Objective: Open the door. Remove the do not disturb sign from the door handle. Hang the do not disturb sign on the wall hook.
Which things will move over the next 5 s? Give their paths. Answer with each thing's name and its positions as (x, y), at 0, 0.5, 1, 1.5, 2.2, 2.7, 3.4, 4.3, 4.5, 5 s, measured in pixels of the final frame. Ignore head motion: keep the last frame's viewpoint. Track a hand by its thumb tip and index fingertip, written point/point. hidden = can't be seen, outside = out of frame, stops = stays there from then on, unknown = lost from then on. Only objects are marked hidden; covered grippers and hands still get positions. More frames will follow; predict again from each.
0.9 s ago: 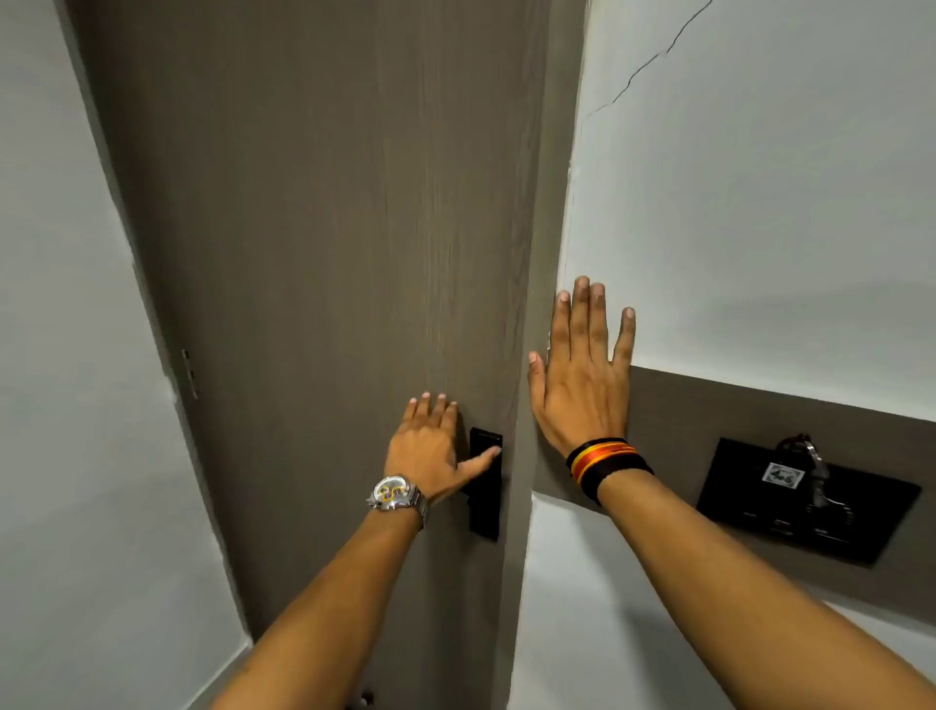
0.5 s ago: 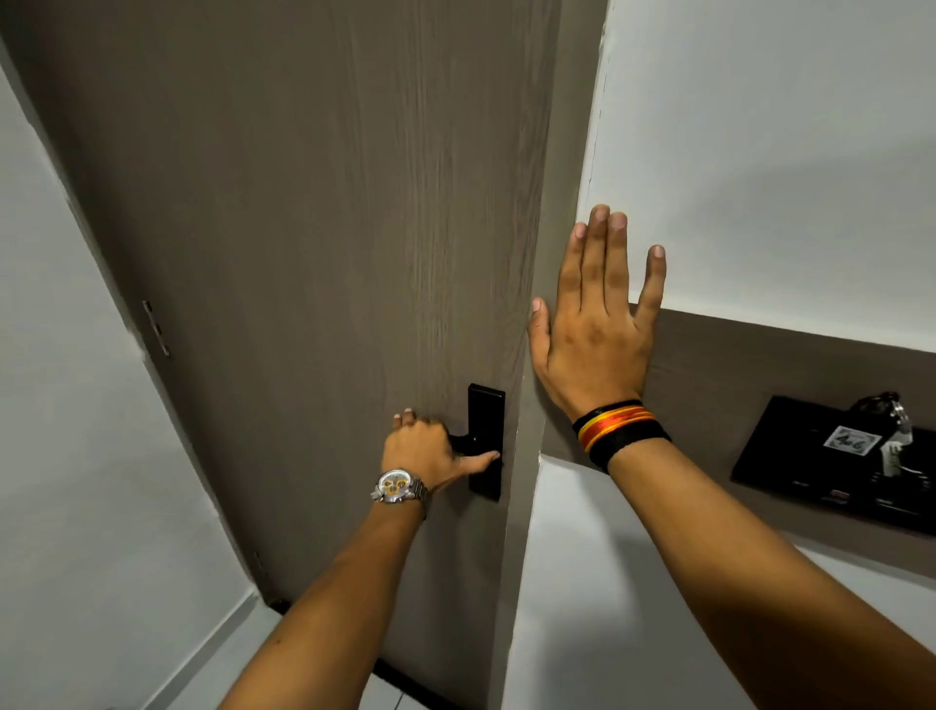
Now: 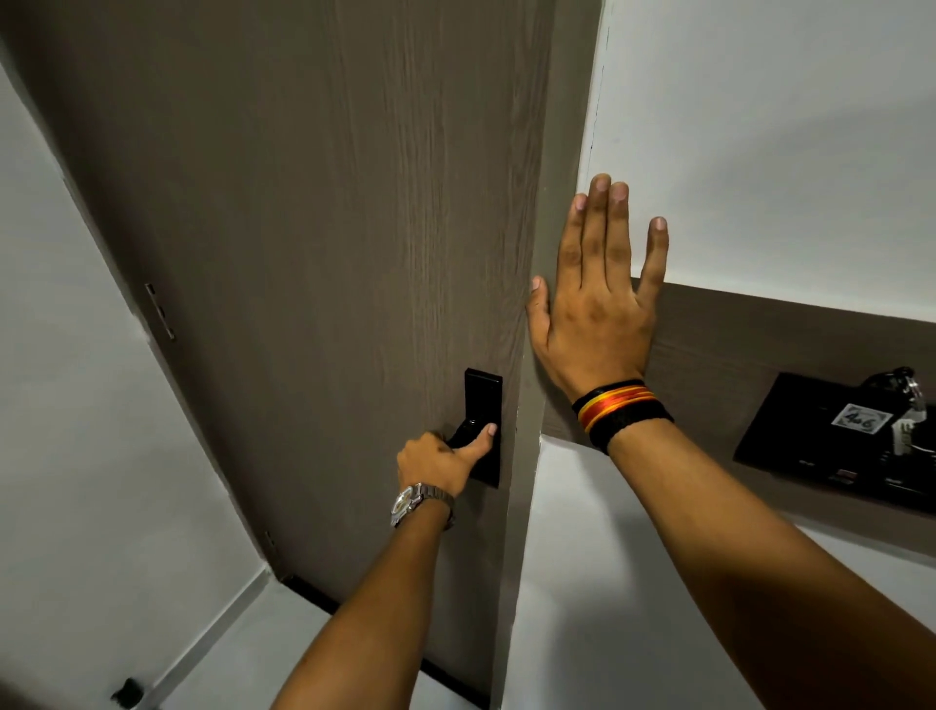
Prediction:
brown wooden door: (336, 271) (274, 313) (145, 407) outside outside outside (93, 416) (293, 298) (303, 285) (318, 278)
black lever door handle: (458, 438) (415, 488) (290, 601) outside outside outside (190, 647) (439, 462) (450, 449) (465, 429)
white do not disturb sign: hidden hidden (394, 592) outside outside (169, 582) (376, 499) (635, 420) stops
left hand: (496, 427)/(447, 470) (449, 477)/(406, 518) (276, 536)/(292, 559) outside/(52, 639) outside outside (205, 671)/(207, 618) (467, 465)/(423, 477) (480, 448)/(436, 465) (494, 430)/(450, 447)
right hand: (545, 270)/(591, 193) (540, 325)/(565, 235) (420, 594)/(418, 537) outside outside (144, 584)/(150, 539) (352, 453)/(390, 477) (589, 380)/(633, 384) (586, 378)/(629, 383) (586, 379)/(637, 392)

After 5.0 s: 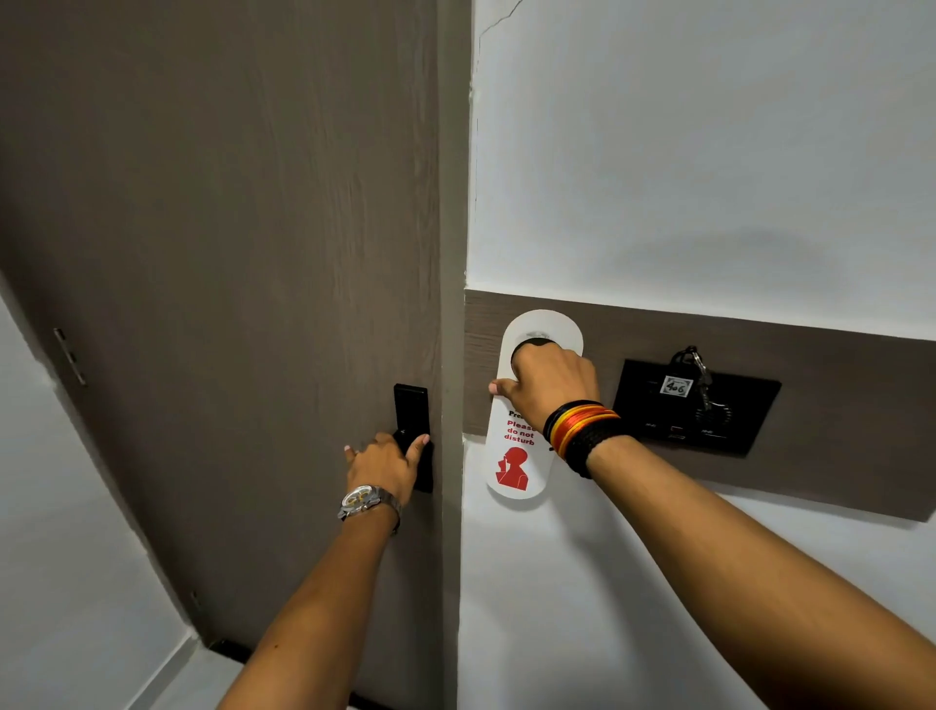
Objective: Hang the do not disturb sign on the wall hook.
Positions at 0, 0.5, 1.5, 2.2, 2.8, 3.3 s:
black lever door handle: (398, 439) (402, 435) (370, 431) (370, 431) hidden hidden
white do not disturb sign: (528, 408) (529, 408) (533, 396) outside outside outside
left hand: (423, 437)/(386, 459) (427, 433)/(387, 448) (502, 402)/(501, 409) outside outside outside
right hand: (492, 380)/(530, 385) (489, 381)/(529, 389) (499, 357)/(525, 364) outside outside outside

